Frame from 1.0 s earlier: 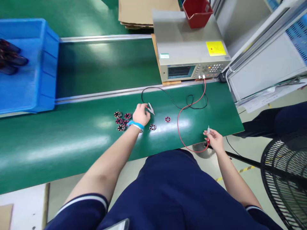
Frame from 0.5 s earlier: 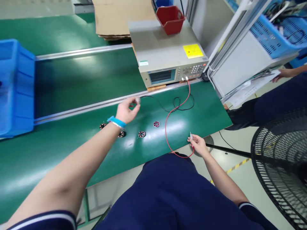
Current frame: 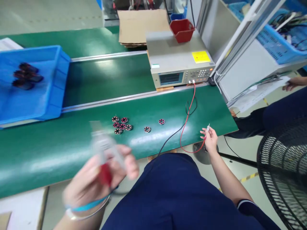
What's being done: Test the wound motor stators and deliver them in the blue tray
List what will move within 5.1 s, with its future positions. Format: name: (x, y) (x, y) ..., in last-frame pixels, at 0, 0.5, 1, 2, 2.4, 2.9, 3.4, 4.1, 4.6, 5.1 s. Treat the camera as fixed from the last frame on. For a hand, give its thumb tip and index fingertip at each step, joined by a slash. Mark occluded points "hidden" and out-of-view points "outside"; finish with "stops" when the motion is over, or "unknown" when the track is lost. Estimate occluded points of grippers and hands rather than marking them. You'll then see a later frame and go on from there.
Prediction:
grey test clip with black lead: (105, 153) (143, 142) (145, 140) (146, 138) (141, 138) stops
grey test clip with red lead: (207, 131) (156, 127) (157, 126) (157, 126) (155, 130) (154, 129) (153, 129) (153, 129) (153, 129) (150, 126)
left hand: (98, 160)/(124, 147) (144, 143)/(146, 144) (145, 141)/(148, 141) (146, 139)/(149, 139) (139, 139)/(143, 138) stops
right hand: (206, 129)/(208, 127) (155, 127)/(155, 124) (156, 127)/(157, 122) (155, 128)/(156, 122) (154, 129)/(152, 129) (152, 128)/(150, 129) (151, 127)/(150, 129) (151, 127)/(150, 129) (151, 128)/(150, 129) (148, 124)/(147, 126)

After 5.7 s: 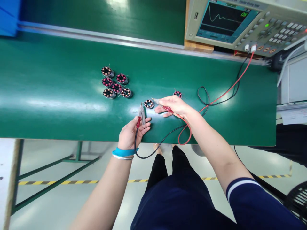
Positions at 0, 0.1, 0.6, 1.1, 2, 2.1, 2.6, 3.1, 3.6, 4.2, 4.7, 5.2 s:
grey test clip with black lead: (141, 115) (141, 115) (141, 115) (141, 116) (142, 115) (141, 116) (140, 116) (141, 116) (140, 117) (131, 114) (89, 88) (131, 124)
grey test clip with red lead: (160, 103) (159, 104) (162, 105) (164, 105) (160, 106) (160, 106) (160, 106) (164, 106) (157, 112) (150, 118) (141, 107) (150, 120)
copper-wound motor stator: (108, 93) (108, 93) (108, 93) (108, 93) (108, 93) (108, 93) (108, 93) (108, 93) (108, 93) (108, 93) (107, 93) (138, 117)
left hand: (138, 117)/(145, 117) (138, 117)/(145, 117) (138, 120)/(145, 117) (139, 120)/(145, 118) (137, 118)/(143, 118) (137, 118)/(144, 118) (137, 119)/(144, 118) (139, 119)/(144, 118) (139, 120)/(143, 119) (132, 117)/(134, 117) (93, 91)/(95, 93) (134, 130)/(134, 125)
right hand: (157, 100)/(155, 104) (157, 100)/(155, 104) (158, 102)/(154, 103) (162, 103)/(157, 104) (157, 102)/(154, 105) (156, 102)/(154, 105) (157, 102)/(154, 104) (161, 104)/(158, 105) (155, 112)/(155, 117) (148, 120)/(145, 112) (137, 108)/(139, 104) (148, 120)/(148, 117)

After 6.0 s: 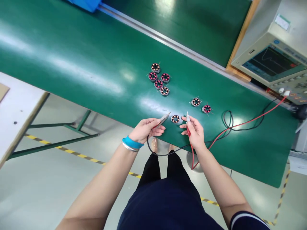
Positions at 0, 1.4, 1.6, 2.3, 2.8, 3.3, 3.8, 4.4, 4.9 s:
grey test clip with red lead: (188, 121) (189, 126) (188, 132) (186, 132) (186, 131) (188, 125) (184, 123) stops
right hand: (189, 122)/(187, 116) (190, 127)/(188, 121) (188, 132)/(185, 127) (186, 130)/(183, 127) (186, 131)/(182, 127) (187, 127)/(185, 120) (183, 126)/(182, 118) stops

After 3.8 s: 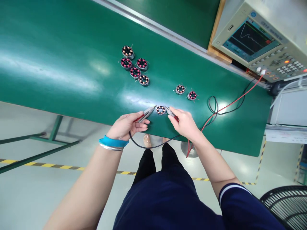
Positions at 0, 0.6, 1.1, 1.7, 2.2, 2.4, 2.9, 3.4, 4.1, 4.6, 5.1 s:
grey test clip with black lead: (148, 113) (148, 113) (147, 113) (147, 113) (147, 113) (147, 114) (147, 114) (147, 113) (146, 114) (133, 112) (123, 80)
grey test clip with red lead: (170, 112) (170, 113) (171, 112) (172, 113) (170, 113) (170, 113) (169, 113) (169, 113) (168, 116) (153, 123) (157, 86)
left hand: (142, 114)/(148, 117) (142, 114)/(147, 117) (142, 114)/(147, 117) (142, 114)/(146, 117) (142, 114)/(147, 117) (142, 114)/(147, 117) (142, 114)/(146, 117) (142, 114)/(147, 117) (141, 116)/(145, 117) (128, 114)/(131, 115) (126, 78)/(130, 83)
right hand: (170, 116)/(168, 108) (170, 116)/(167, 108) (170, 114)/(168, 107) (171, 116)/(170, 107) (169, 116)/(169, 107) (169, 116)/(169, 107) (169, 116)/(168, 107) (169, 117)/(168, 107) (167, 120)/(167, 111) (150, 126)/(147, 119) (155, 84)/(158, 81)

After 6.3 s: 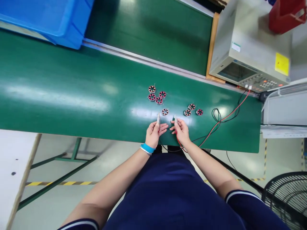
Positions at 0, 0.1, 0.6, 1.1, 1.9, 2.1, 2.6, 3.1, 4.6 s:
grey test clip with red lead: (176, 122) (175, 122) (174, 123) (170, 121) (169, 119) (169, 119) (170, 118) (171, 118) (172, 115)
right hand: (175, 123)/(175, 120) (175, 123)/(175, 120) (173, 124)/(172, 120) (170, 123)/(168, 118) (169, 122)/(168, 117) (169, 122)/(167, 117) (169, 121)/(168, 117) (171, 121)/(170, 115) (169, 117)/(170, 112)

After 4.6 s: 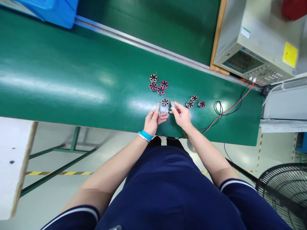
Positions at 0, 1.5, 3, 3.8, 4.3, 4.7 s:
grey test clip with black lead: (159, 109) (159, 109) (162, 112) (154, 103) (154, 89) (151, 92)
grey test clip with red lead: (174, 106) (174, 106) (173, 110) (179, 104) (170, 97) (170, 93)
left hand: (158, 109)/(159, 112) (159, 109)/(159, 112) (162, 112)/(160, 113) (155, 104)/(155, 105) (156, 88)/(156, 91) (152, 92)/(153, 94)
right hand: (171, 108)/(172, 102) (171, 107)/(171, 102) (170, 110)/(170, 106) (176, 105)/(177, 100) (169, 99)/(170, 96) (169, 93)/(169, 92)

